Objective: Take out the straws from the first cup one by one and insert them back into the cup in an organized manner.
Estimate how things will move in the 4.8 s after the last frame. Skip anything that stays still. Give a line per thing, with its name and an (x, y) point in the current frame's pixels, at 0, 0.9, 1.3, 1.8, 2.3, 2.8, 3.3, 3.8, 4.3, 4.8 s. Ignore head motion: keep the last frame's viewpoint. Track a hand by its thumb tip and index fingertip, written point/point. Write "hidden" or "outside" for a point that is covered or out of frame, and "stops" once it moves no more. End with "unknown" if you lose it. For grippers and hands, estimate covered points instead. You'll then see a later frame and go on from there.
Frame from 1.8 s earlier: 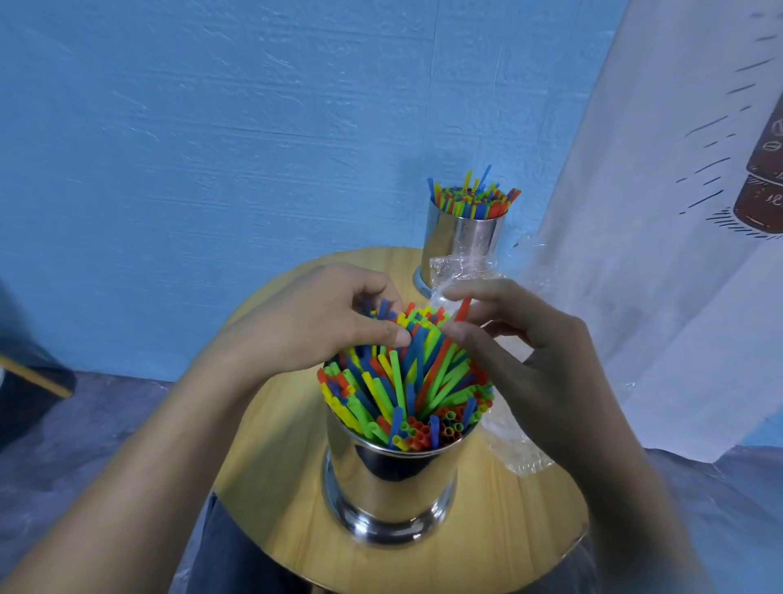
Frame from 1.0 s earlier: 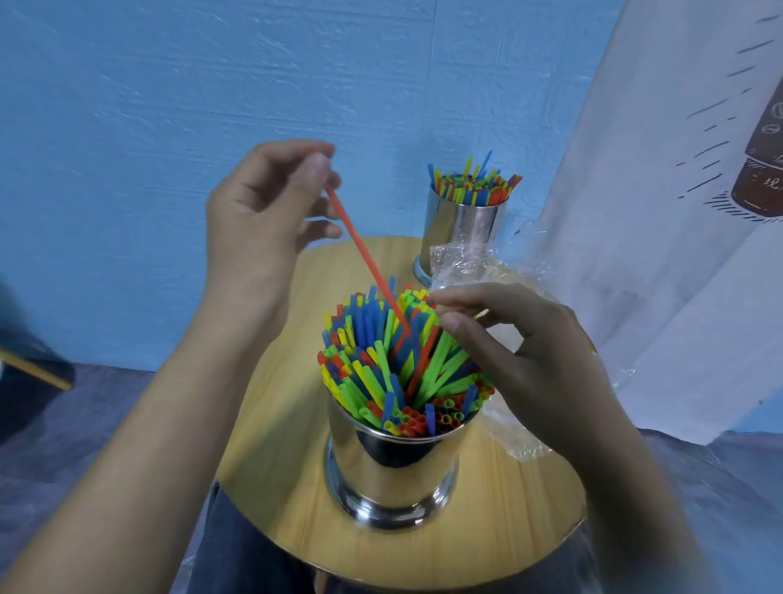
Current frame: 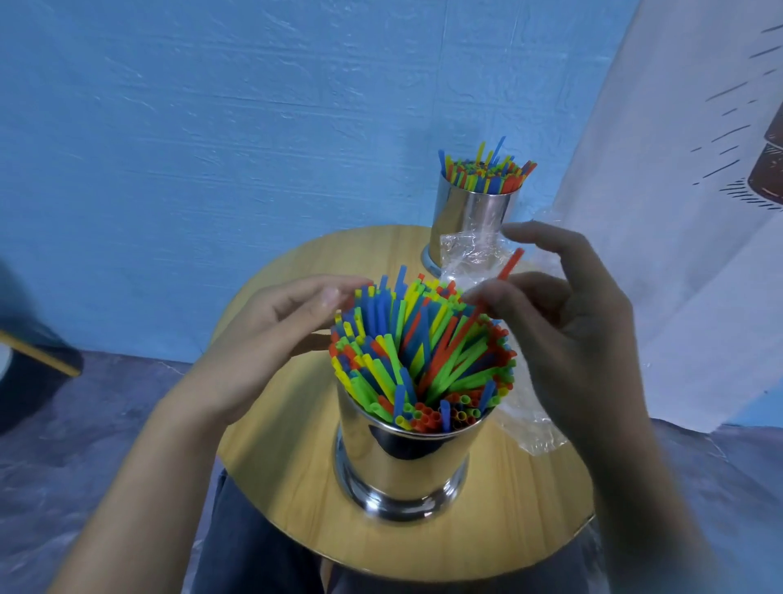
red straw: (471, 321) (445, 353) (445, 353) (445, 353) hidden hidden hidden hidden hidden hidden
yellow straw: hidden (374, 288) (361, 219) (445, 249) (501, 304) (439, 351) (455, 390) stops
left hand: (344, 290)/(374, 286) (365, 236)/(376, 243) (253, 100)/(252, 114) (316, 210)/(312, 226) (371, 277)/(389, 289) (366, 280)/(390, 295) (370, 364)/(400, 300) (365, 351)/(368, 311) (414, 306)/(418, 273) (416, 308)/(417, 275)
right hand: (489, 282)/(506, 241) (487, 298)/(468, 316) (465, 303)/(450, 307) (535, 274)/(522, 266) (543, 253)/(532, 246) (457, 307)/(444, 314) (503, 323)/(481, 292) (486, 331)/(490, 269) (531, 331)/(466, 304) (488, 330)/(463, 305)

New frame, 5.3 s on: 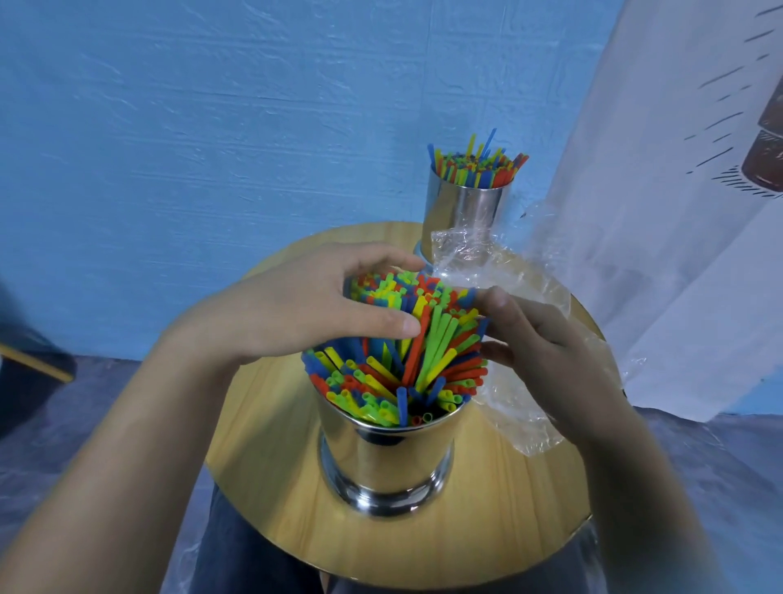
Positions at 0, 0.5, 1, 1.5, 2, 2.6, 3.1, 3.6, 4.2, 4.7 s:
steel cup full of colorful straws: (387, 441) (386, 458) stops
blue straw: hidden hidden (458, 328) (462, 313) (456, 302) (467, 298) (424, 240) (458, 226) (463, 318) (447, 349)
left hand: (428, 335)/(434, 271) (426, 320)/(433, 291) (431, 310)/(431, 287) (441, 308)/(438, 280) (455, 297)/(449, 281) (459, 298)/(456, 278) (424, 227)/(412, 236) (374, 222)/(369, 225) (391, 307)/(406, 296) (408, 296)/(407, 296)
right hand: (490, 301)/(447, 311) (469, 299)/(445, 292) (463, 294)/(446, 300) (455, 293)/(454, 298) (459, 281)/(466, 255) (469, 276)/(482, 252) (459, 279)/(462, 249) (555, 251)/(546, 236) (478, 282)/(484, 253) (476, 289)/(456, 308)

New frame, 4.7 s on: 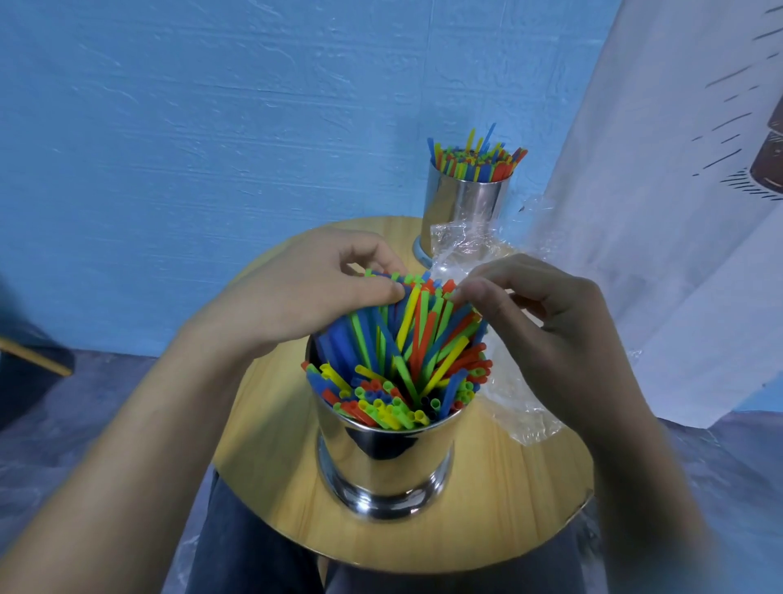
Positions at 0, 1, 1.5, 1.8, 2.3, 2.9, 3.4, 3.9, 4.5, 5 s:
blue straw: hidden (327, 198) (422, 215) (457, 240) (501, 269) (451, 326) (445, 357) hidden hidden hidden
red straw: hidden hidden hidden hidden hidden hidden (319, 187) (397, 242) (461, 229) (491, 272)
left hand: (407, 286)/(407, 286) (271, 107)/(267, 97) (301, 178)/(293, 184) (355, 228)/(342, 239) (380, 273)/(404, 278) (396, 257)/(402, 265) (235, 76)/(241, 72) (282, 186)/(285, 194) (336, 222)/(332, 233) (369, 303)/(378, 273)
right hand: (474, 276)/(455, 296) (473, 272)/(453, 286) (541, 238)/(519, 242) (556, 245)/(555, 216) (577, 233)/(567, 227) (462, 287)/(479, 262) (458, 289)/(440, 273) (510, 255)/(520, 234) (535, 241)/(528, 225) (528, 227)/(518, 209)

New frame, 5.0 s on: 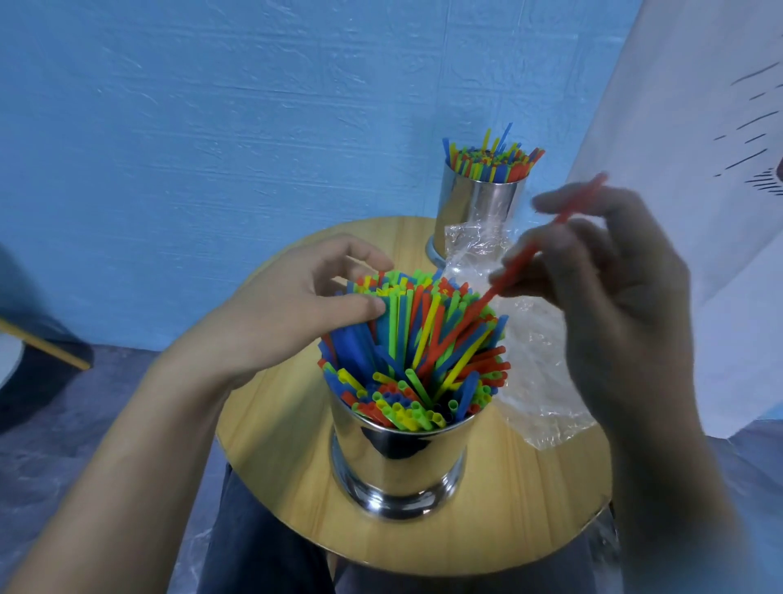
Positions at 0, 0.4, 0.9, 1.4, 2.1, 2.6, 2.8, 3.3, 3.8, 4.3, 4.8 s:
red straw: (511, 274) (432, 338) (434, 344) (434, 344) (434, 344) (434, 344) (434, 344) hidden hidden hidden hidden
pair of green and yellow straws: hidden hidden hidden hidden (357, 195) (418, 224) (500, 228) (504, 281) (436, 325) (435, 337) (435, 337)
left hand: (385, 304)/(395, 274) (400, 309)/(399, 274) (407, 309)/(398, 283) (418, 301)/(408, 294) (299, 90)/(295, 60) (299, 187)/(294, 177) (352, 232)/(342, 232) (400, 319)/(400, 274) (423, 304)/(420, 270) (418, 297)/(420, 281) (408, 207)/(408, 210)
right hand: (549, 229)/(540, 210) (450, 289)/(440, 278) (444, 307)/(439, 302) (453, 305)/(441, 302) (452, 300)/(441, 292) (494, 261)/(477, 259) (568, 225)/(545, 220) (530, 236)/(511, 265) (471, 268)/(444, 259) (455, 286)/(459, 303) (459, 292)/(452, 296)

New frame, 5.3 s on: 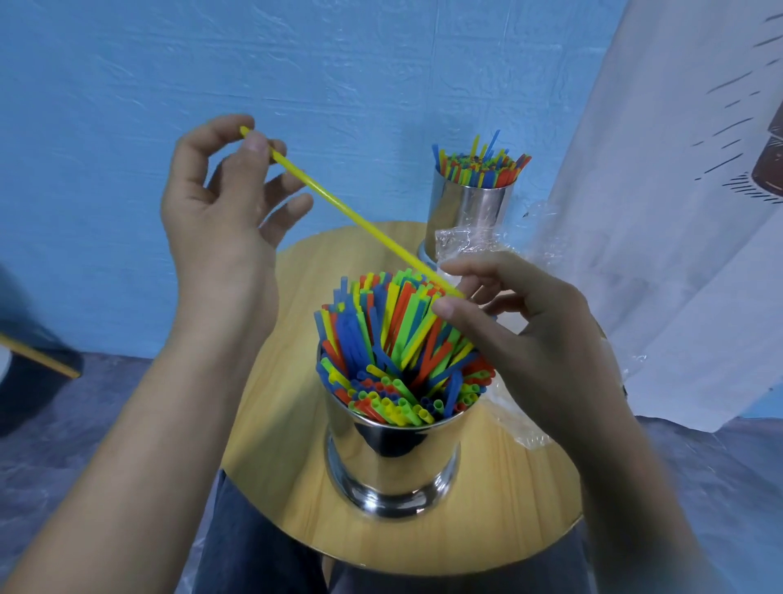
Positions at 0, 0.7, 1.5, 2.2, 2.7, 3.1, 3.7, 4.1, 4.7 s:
yellow straw: (351, 214) (562, 258) (428, 341) (423, 344) (423, 344) (423, 344) hidden hidden hidden
green straw: hidden hidden hidden (403, 281) (336, 212) (406, 232) (479, 291) (453, 326) (437, 349)
left hand: (260, 144)/(253, 136) (436, 328)/(431, 240) (409, 299)/(424, 281) (424, 251)/(413, 250) (258, 142)/(243, 131) (302, 203)/(293, 209) (373, 296)/(387, 302) (385, 290)/(394, 299) (360, 327)/(392, 298)
right hand: (446, 299)/(444, 278) (637, 218)/(622, 218) (453, 302)/(448, 299) (455, 300)/(448, 302) (448, 300)/(444, 291) (490, 263)/(489, 244) (508, 250)/(491, 268) (448, 294)/(449, 273) (441, 297)/(420, 281)

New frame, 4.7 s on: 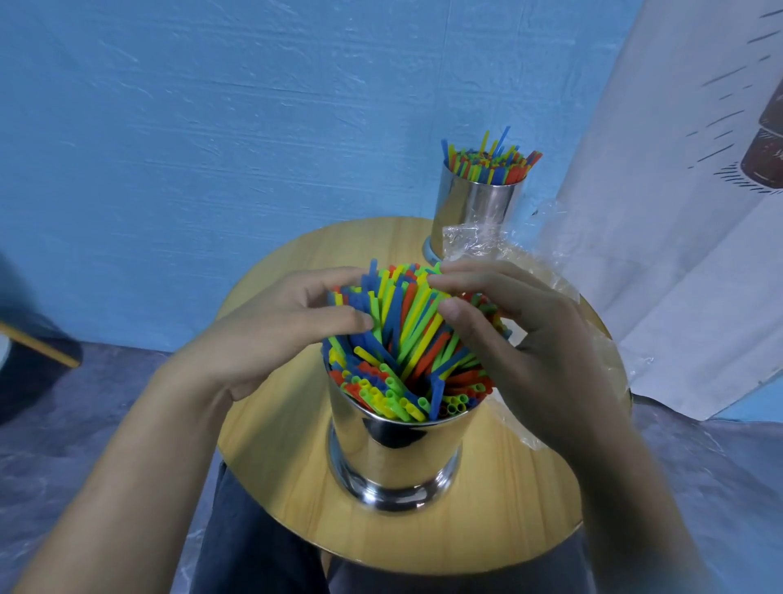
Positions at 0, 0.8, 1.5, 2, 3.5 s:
steel cup full of colorful straws: (396, 436) (399, 423) (407, 458) stops
left hand: (368, 323)/(401, 295) (378, 301)/(394, 287) (421, 302)/(427, 276) (425, 286)/(433, 290) (434, 280)/(440, 285)
right hand: (455, 294)/(433, 278) (466, 309)/(462, 269) (475, 304)/(437, 301) (477, 306)/(441, 305) (484, 284)/(434, 310)

